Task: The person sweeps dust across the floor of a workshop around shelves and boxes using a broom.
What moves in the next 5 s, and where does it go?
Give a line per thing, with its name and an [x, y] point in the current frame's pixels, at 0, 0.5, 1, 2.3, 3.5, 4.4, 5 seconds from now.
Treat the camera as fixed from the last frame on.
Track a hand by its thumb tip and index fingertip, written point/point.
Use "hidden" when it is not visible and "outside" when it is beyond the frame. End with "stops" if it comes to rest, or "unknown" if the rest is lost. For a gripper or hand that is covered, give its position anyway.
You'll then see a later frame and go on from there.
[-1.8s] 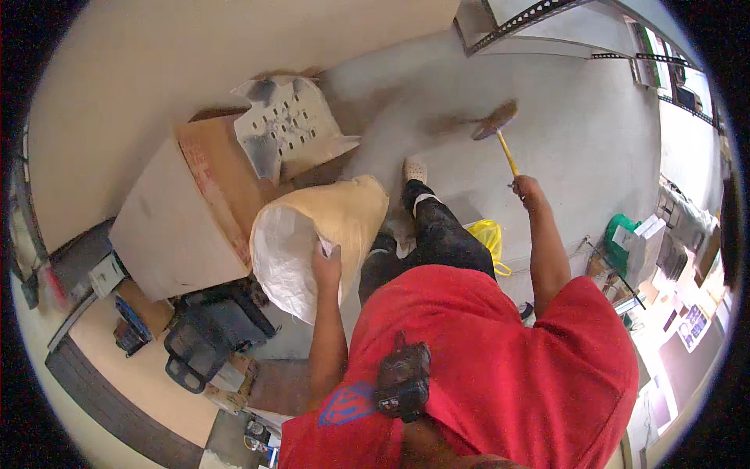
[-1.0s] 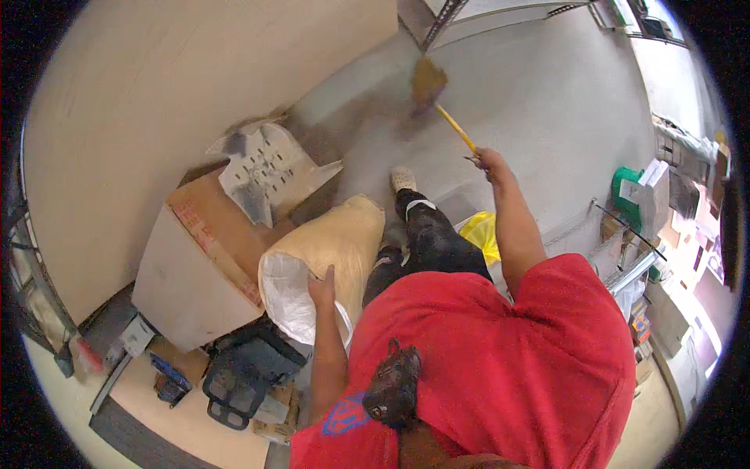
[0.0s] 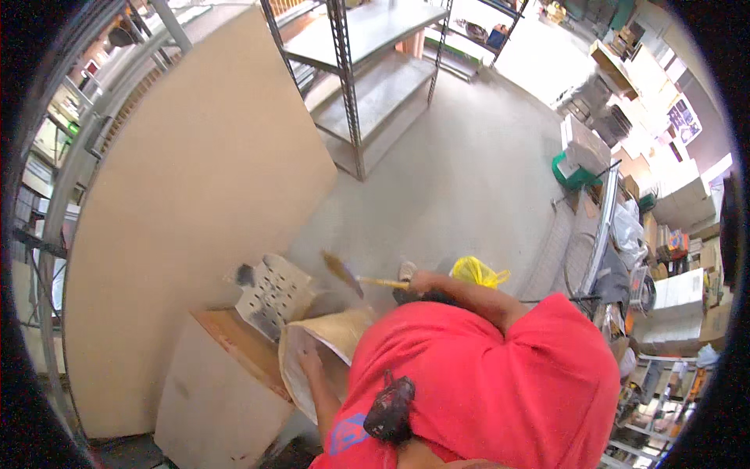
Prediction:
yellow-handled broom: [361, 280] [353, 272] [399, 219] [438, 136] [421, 249] [484, 229] [512, 205]
tan sack with white lining: [322, 349] [325, 337] [333, 318] hidden [368, 345] stops
left hand: [310, 340]/[302, 342] [306, 349]/[300, 351] [309, 329]/[295, 338] [325, 185]/[317, 190] [452, 68]/[449, 70] [459, 77]/[457, 78] [525, 127]/[527, 127]
right hand: [411, 291]/[414, 290] [392, 287]/[391, 286] [439, 234]/[441, 236] [456, 155]/[460, 158] [402, 223]/[398, 225] [464, 202]/[461, 209] [474, 196]/[475, 202]

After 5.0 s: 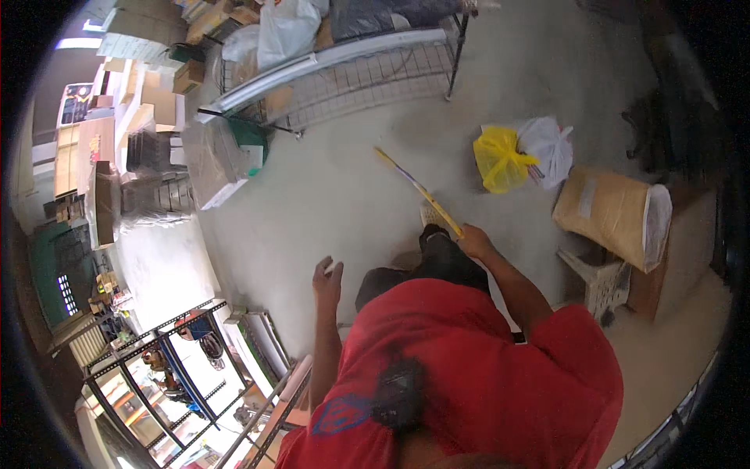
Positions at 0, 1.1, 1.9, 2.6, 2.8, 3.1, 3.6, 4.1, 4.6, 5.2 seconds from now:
yellow-handled broom: [420, 189] [428, 132] [442, 115] [487, 69] [501, 51] [503, 60] [461, 111] [461, 43] [442, 96] [392, 55]
short silver metal strip: hidden hidden hidden [340, 91] [340, 91] [340, 91] [340, 114] [339, 120] [350, 167] [326, 150]
left hand: [339, 265]/[329, 259] [325, 77]/[306, 55] [320, 38]/[300, 27] [344, 195]/[345, 202] [355, 188]/[347, 192] [338, 154]/[328, 153] [352, 133]/[339, 146] [350, 142]/[344, 149] [340, 208]/[336, 216] [334, 192]/[326, 197]
right hand: [463, 239]/[462, 230] [467, 201]/[469, 196] [482, 203]/[491, 190] [525, 113]/[523, 108] [528, 97]/[532, 92] [508, 99]/[512, 93] [485, 175]/[491, 167] [481, 92]/[485, 79] [493, 150]/[490, 136] [427, 100]/[424, 89]

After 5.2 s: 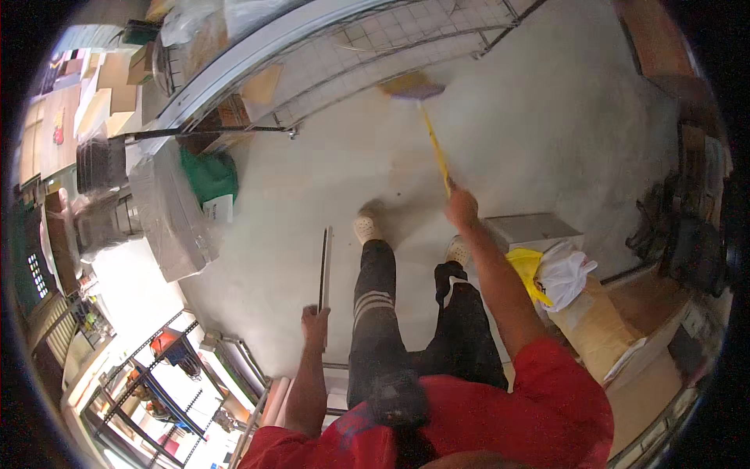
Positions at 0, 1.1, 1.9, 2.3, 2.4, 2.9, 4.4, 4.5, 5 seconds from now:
yellow-handled broom: [424, 115] [432, 190] [475, 164] [495, 115] [465, 112] [397, 168] [428, 89] [435, 79] [341, 110]
short silver metal strip: [322, 281] [166, 26] [218, 33] [218, 38] [219, 34] [206, 62] hidden hidden hidden
left hand: [327, 310]/[317, 308] [155, 66]/[149, 58] [208, 54]/[198, 41] [211, 56]/[208, 47] [211, 51]/[204, 45] [291, 249]/[281, 236] [358, 356]/[357, 349] [362, 357]/[361, 352] [397, 365]/[397, 361]
right hand: [456, 203]/[455, 182] [455, 302]/[461, 279] [485, 283]/[496, 265] [494, 180]/[504, 171] [467, 176]/[474, 164] [463, 293]/[463, 267] [474, 147]/[461, 123] [468, 133]/[462, 113] [401, 130]/[391, 114]

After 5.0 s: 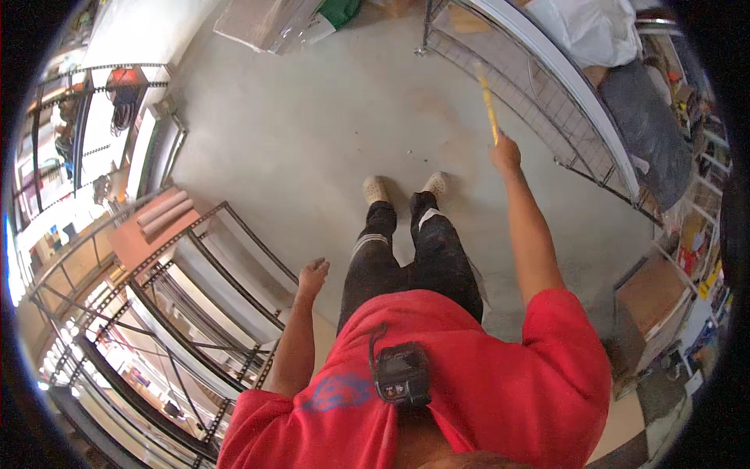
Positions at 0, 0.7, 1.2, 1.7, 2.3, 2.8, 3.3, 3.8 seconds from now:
yellow-handled broom: [486, 94] [522, 118] [518, 183] [514, 182] [408, 115] [491, 177] [446, 155] [410, 155]
left hand: [326, 262]/[324, 259] [321, 240]/[319, 236] [317, 243]/[316, 239] [288, 264]/[287, 261] [301, 264]/[301, 259] [296, 250]/[296, 244] [294, 251]/[294, 246] [294, 240]/[296, 234]
right hand: [497, 145]/[502, 132] [516, 168]/[523, 155] [534, 252]/[536, 244] [500, 195]/[502, 198] [423, 174]/[426, 169] [480, 246]/[487, 243] [424, 192]/[431, 189] [412, 216]/[418, 212]

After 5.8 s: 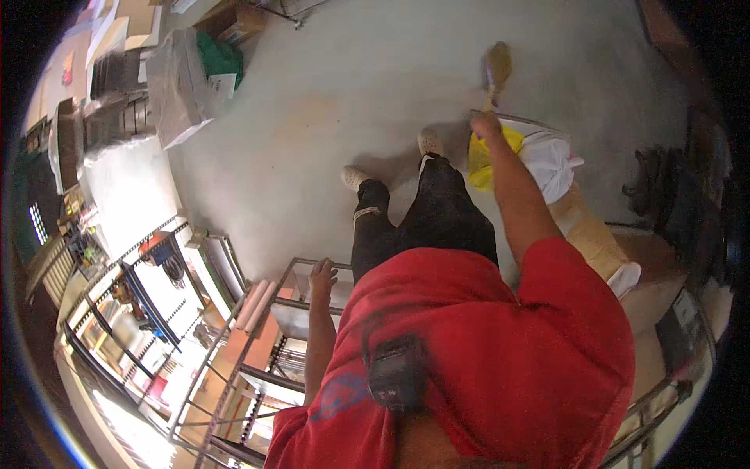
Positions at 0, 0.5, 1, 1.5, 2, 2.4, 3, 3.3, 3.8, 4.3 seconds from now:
yellow-handled broom: [492, 94] [332, 128] [421, 132] [329, 137] [572, 99] [461, 90] [436, 76] [498, 73] [293, 126] [379, 23]
left hand: [327, 268]/[326, 264] [286, 257]/[287, 252] [275, 251]/[276, 247] [269, 238]/[270, 234] [283, 241]/[284, 237] [317, 240]/[316, 236] [336, 239]/[336, 237] [341, 257]/[343, 255] [312, 253]/[316, 250] [286, 250]/[291, 248]
right hand: [461, 120]/[464, 124] [363, 173]/[371, 167] [409, 162]/[413, 166] [371, 203]/[377, 189] [574, 135]/[576, 133] [474, 119]/[474, 118] [526, 143]/[523, 126] [507, 105]/[513, 103] [328, 150]/[336, 143] [404, 44]/[408, 42]

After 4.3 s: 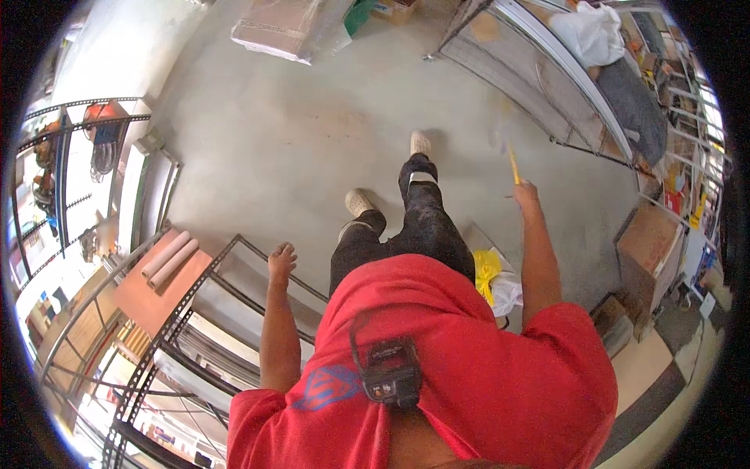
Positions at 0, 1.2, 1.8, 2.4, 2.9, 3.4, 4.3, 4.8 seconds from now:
yellow-handled broom: [510, 150] [503, 187] [496, 195] [516, 205] [529, 212] [472, 127] [579, 21] outside
loaded wire cart on wheels: [562, 82] [559, 72] [553, 55] [573, 70] [601, 122] [593, 161] stops
left hand: [288, 248]/[288, 245] [492, 8]/outside [485, 23]/[479, 20] [581, 138]/[581, 127] [613, 134]/[619, 114] [438, 63]/[434, 64] [374, 9]/[366, 17] [442, 1]/[429, 10]
right hand: [510, 182]/[509, 179] [477, 252]/[478, 256] [463, 243]/[462, 248] [466, 261]/[465, 265] [474, 271]/[469, 278] [501, 210]/[501, 223] [578, 45]/[580, 52] [528, 24]/[525, 24]

